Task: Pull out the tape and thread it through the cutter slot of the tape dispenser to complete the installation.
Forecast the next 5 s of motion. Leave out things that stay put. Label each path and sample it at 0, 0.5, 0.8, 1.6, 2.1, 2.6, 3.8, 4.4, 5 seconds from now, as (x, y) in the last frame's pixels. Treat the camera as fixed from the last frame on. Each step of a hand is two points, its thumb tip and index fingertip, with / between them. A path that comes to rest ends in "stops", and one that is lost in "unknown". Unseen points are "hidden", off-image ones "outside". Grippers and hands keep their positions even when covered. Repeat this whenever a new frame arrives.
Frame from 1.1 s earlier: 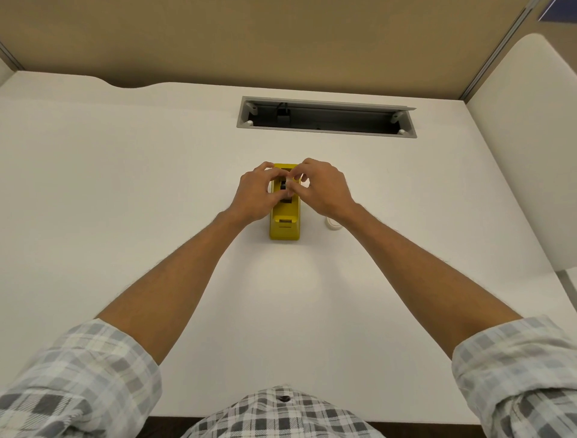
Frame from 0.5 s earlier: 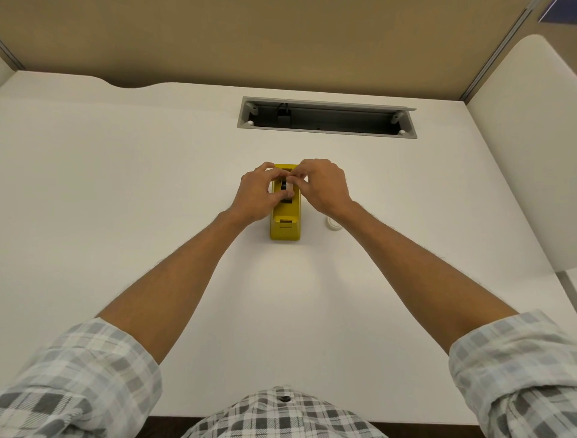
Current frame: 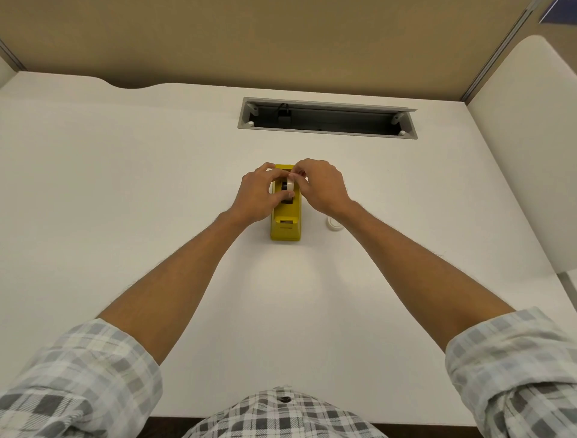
left hand: (295, 192)/(289, 177) (295, 193)/(290, 177) (296, 194)/(289, 177) (295, 196)/(289, 177) (295, 198)/(290, 177) (280, 201)/(285, 172) stops
right hand: (292, 172)/(294, 174) (295, 171)/(293, 176) (292, 174)/(292, 176) (294, 172)/(294, 172) (295, 179)/(295, 178) (291, 190)/(291, 192) (291, 219)/(293, 220) (291, 228)/(292, 229) (291, 233)/(291, 231)

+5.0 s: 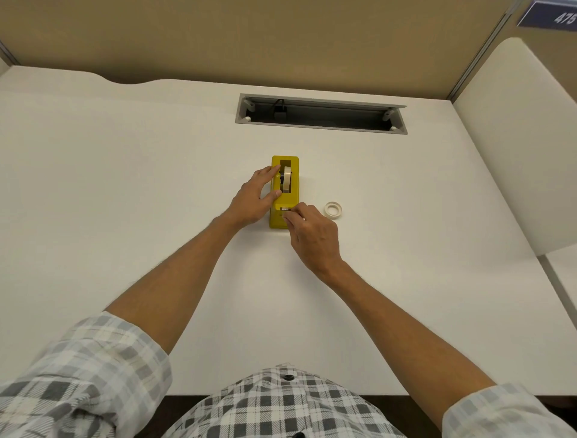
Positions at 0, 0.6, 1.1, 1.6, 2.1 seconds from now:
left hand: (280, 189)/(276, 165) (279, 191)/(275, 174) (283, 206)/(283, 202) (282, 214)/(280, 203) (283, 213)/(282, 204)
right hand: (290, 220)/(290, 218) (290, 218)/(291, 217) (291, 220)/(291, 219) (290, 223)/(292, 220) (289, 211)/(293, 203)

